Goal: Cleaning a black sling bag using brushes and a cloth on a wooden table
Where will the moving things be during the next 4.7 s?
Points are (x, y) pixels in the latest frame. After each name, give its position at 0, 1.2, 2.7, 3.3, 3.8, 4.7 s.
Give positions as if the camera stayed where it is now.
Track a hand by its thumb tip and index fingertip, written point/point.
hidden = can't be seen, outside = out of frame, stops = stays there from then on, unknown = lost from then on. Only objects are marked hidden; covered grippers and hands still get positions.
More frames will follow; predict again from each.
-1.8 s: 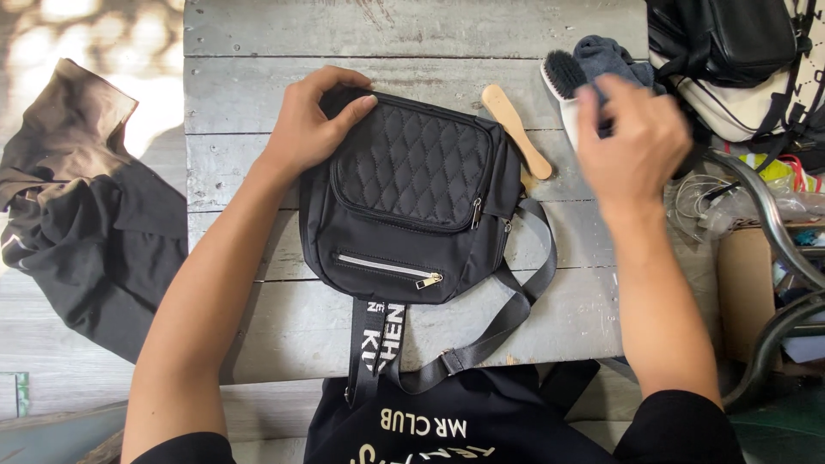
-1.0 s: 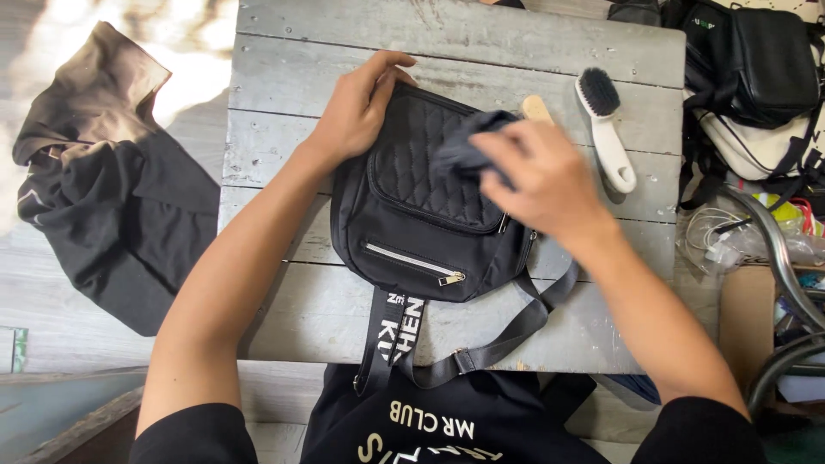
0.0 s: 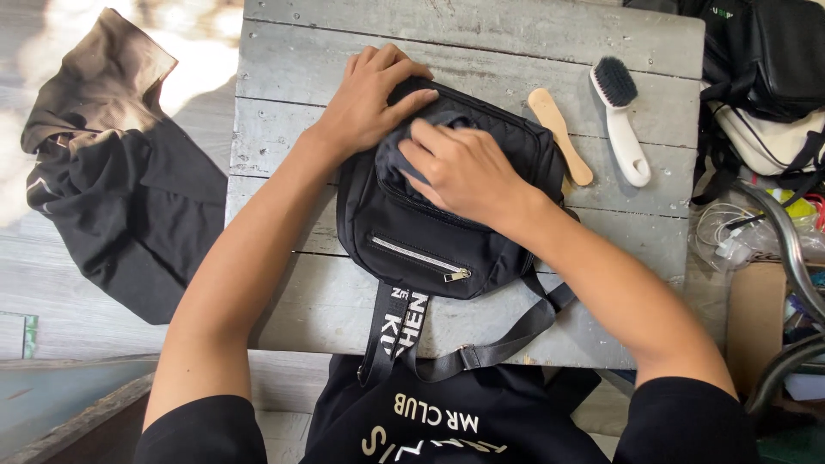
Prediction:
black quilted sling bag: (445, 193) (448, 191) (451, 187) (448, 187) (451, 188) (463, 184)
dark blue-grey cloth: (419, 152) (452, 130) (483, 196) (487, 128) (466, 178) (670, 93)
left hand: (432, 94)/(431, 80) (422, 77)/(424, 82) (425, 76)/(430, 81) (428, 76)/(432, 80) (432, 74)/(437, 79) (497, 187)/(497, 87)
right hand: (403, 169)/(416, 155) (435, 134)/(457, 126) (487, 196)/(504, 202) (491, 139)/(511, 132) (481, 184)/(472, 175) (629, 128)/(656, 128)

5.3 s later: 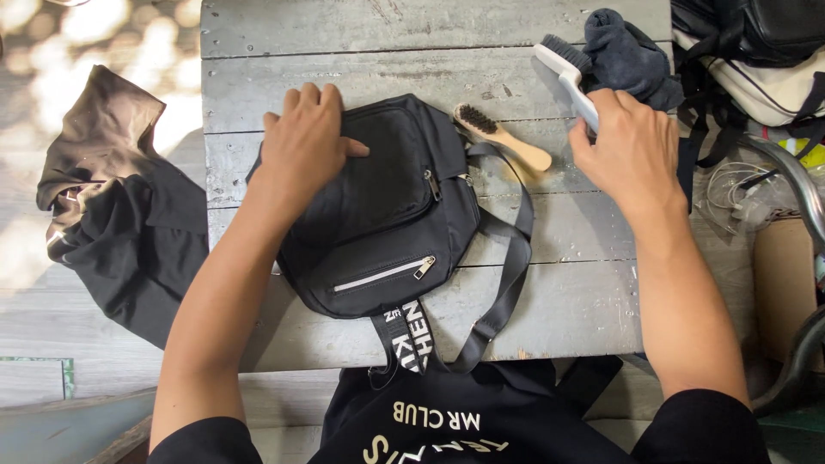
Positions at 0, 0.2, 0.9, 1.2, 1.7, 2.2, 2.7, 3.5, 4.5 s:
black quilted sling bag: (365, 206) (357, 212) (360, 209) (389, 190) (390, 186) (387, 189) (388, 187) stops
white and grey handled brush: (574, 90) (567, 81) (560, 82) (546, 102) (486, 146) (472, 167) (455, 202) (483, 176) (447, 267)
left hand: (368, 147)/(329, 116) (350, 157)/(308, 124) (379, 129)/(310, 101) (362, 108)/(303, 107) (401, 120)/(401, 70) stops
right hand: (583, 120)/(599, 113) (559, 111)/(587, 120) (562, 106)/(578, 106) (539, 135)/(560, 147) (499, 176)/(495, 122) (482, 191)/(472, 156) (468, 235)/(451, 189) (491, 202)/(480, 163) (458, 287)/(438, 260)

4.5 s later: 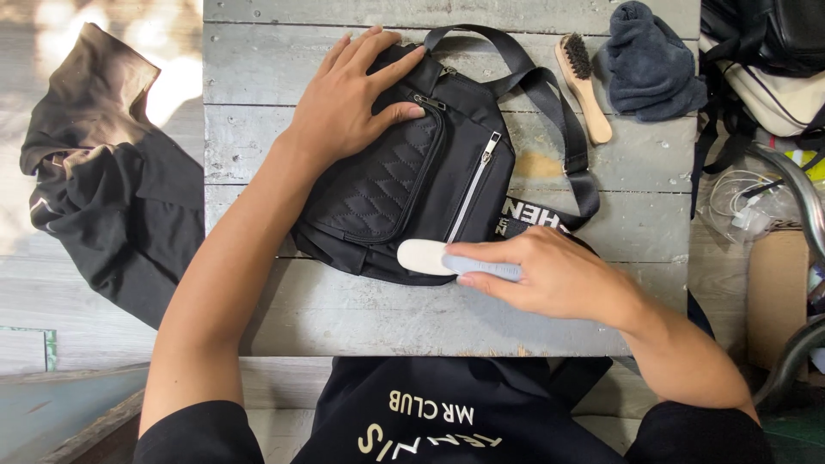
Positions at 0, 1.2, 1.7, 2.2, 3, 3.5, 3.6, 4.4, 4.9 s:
black quilted sling bag: (406, 170) (406, 170) (404, 171) (403, 171) (405, 168) (409, 153) (409, 151) (402, 150) (399, 150)
white and grey handled brush: (458, 260) (458, 264) (495, 177) (497, 153) (506, 190) (474, 215) (473, 209) (478, 190) (469, 213)
left hand: (422, 110)/(422, 48) (422, 108)/(422, 48) (421, 112)/(423, 51) (422, 111)/(425, 49) (421, 106)/(421, 46) (416, 87)/(406, 32) (414, 87)/(407, 31) (403, 80)/(386, 26) (409, 87)/(374, 17)
right hand: (468, 282)/(448, 253) (472, 286)/(448, 255) (507, 204)/(498, 158) (502, 178)/(495, 144) (517, 214)/(497, 175) (486, 235)/(468, 205) (482, 232)/(468, 197) (488, 217)/(478, 176) (482, 240)/(466, 200)

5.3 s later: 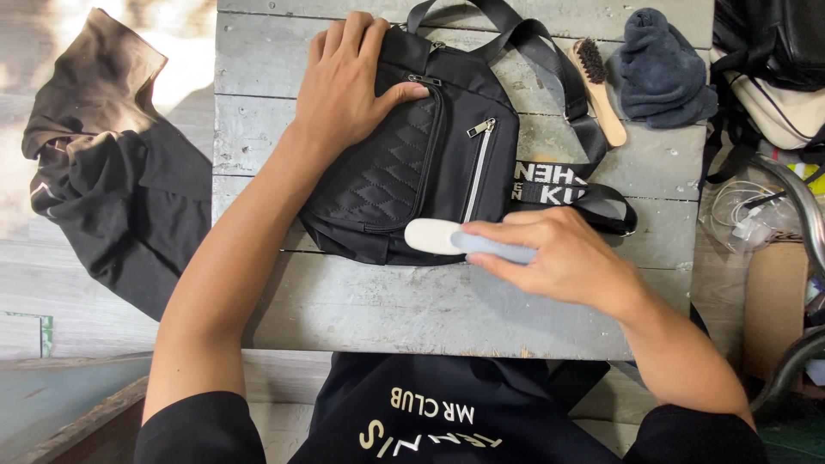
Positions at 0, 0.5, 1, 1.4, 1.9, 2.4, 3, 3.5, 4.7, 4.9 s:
black quilted sling bag: (412, 152) (414, 151) (416, 151) (416, 153) (415, 154) (418, 152) (418, 154) (415, 170) stops
dark blue-grey cloth: (663, 73) (663, 73) (663, 73) (663, 73) (663, 73) (663, 73) (663, 73) (663, 73) (444, 209) (433, 244)
white and grey handled brush: (467, 241) (471, 238) (507, 209) (498, 195) (517, 174) (527, 236) (594, 108) (570, 118) (574, 129) (574, 129)
left hand: (428, 87)/(383, 30) (429, 86)/(382, 35) (433, 89)/(388, 32) (434, 90)/(391, 30) (433, 90)/(390, 30) (434, 88)/(395, 26) (435, 90)/(401, 30) (436, 116)/(421, 49) stops
right hand: (478, 259)/(463, 225) (487, 251)/(469, 228) (516, 226)/(500, 200) (506, 214)/(493, 181) (524, 199)/(517, 165) (528, 254)/(502, 224) (573, 133)/(600, 122) (532, 155)/(537, 115) (490, 193)/(441, 196) (468, 240)/(423, 260)

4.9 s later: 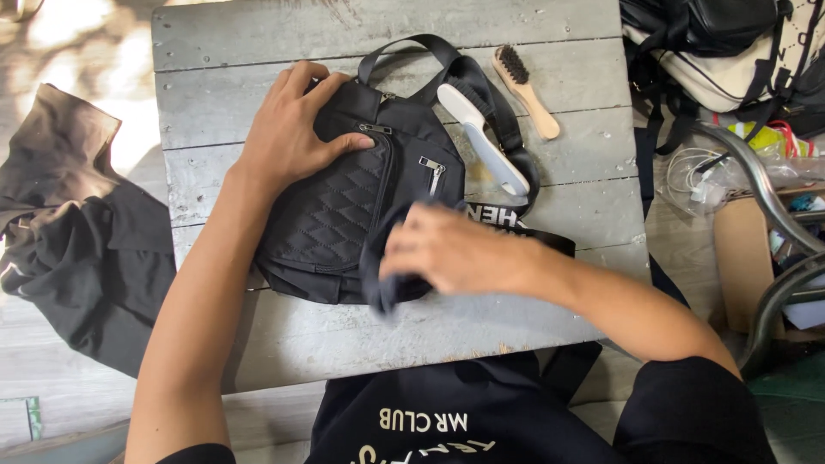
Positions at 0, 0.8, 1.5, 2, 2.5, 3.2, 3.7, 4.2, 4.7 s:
black quilted sling bag: (362, 193) (361, 196) (360, 194) (361, 197) (360, 199) (362, 202) (364, 205) (364, 193) (342, 186)
dark blue-grey cloth: (393, 260) (398, 259) (380, 243) (379, 272) (380, 270) (377, 130) (568, 89) (579, 70) (579, 70)
white and grey handled brush: (482, 138) (482, 138) (482, 138) (482, 138) (482, 138) (482, 138) (482, 138) (482, 138) (608, 47)
left hand: (373, 142)/(348, 81) (370, 147)/(349, 82) (370, 146)/(344, 80) (372, 148)/(345, 85) (373, 152)/(352, 85) (372, 151)/(349, 87) (366, 156)/(356, 92) (391, 300)/(409, 248) (317, 267)/(341, 241)
right hand: (424, 251)/(384, 277) (439, 248)/(389, 263) (409, 252)/(374, 257) (391, 289)/(367, 293) (410, 282)/(368, 280) (415, 122)/(393, 115) (593, 67)/(614, 45) (501, 149)/(524, 145) (585, 90)/(582, 105)

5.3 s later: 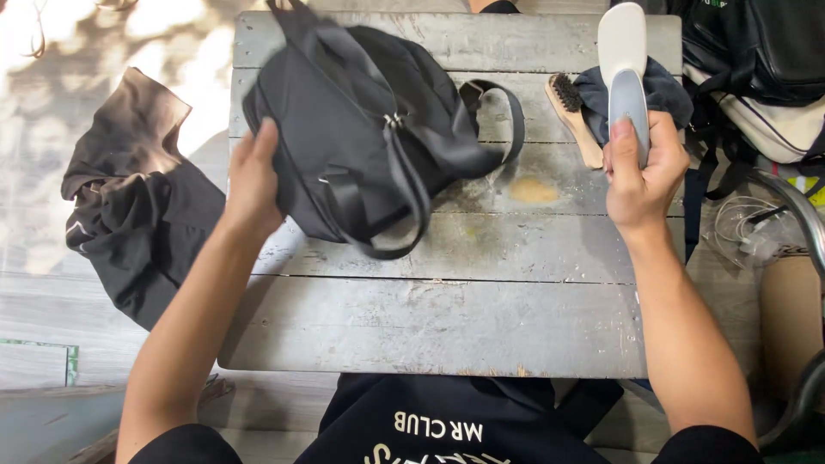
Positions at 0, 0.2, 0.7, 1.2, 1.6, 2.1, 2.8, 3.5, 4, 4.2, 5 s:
black quilted sling bag: (361, 135) (362, 145) (393, 155) (413, 165) (408, 165) (417, 170) (413, 166) (416, 171) (445, 171) (447, 173) (463, 169)
white and grey handled brush: (625, 80) (606, 85) (529, 130) (553, 116) (542, 113) (563, 125) (513, 144) (482, 159) (533, 128) (536, 136) (423, 220)
left hand: (268, 122)/(265, 126) (298, 170)/(304, 151) (401, 164)/(393, 121) (293, 233)/(289, 206) (295, 180)/(285, 200) (414, 74)/(417, 75) (440, 245)/(416, 201) (413, 309)/(432, 257) (493, 315)/(506, 242) (455, 211)/(450, 169) (363, 131)/(360, 129)
right hand: (623, 123)/(620, 141) (607, 125)/(607, 143) (535, 162)/(539, 175) (559, 152)/(549, 156) (552, 149)/(553, 166) (567, 160)/(567, 163) (534, 176)/(528, 181) (505, 185)/(508, 198) (533, 163)/(551, 153) (527, 170)/(551, 152) (447, 241)/(435, 210)

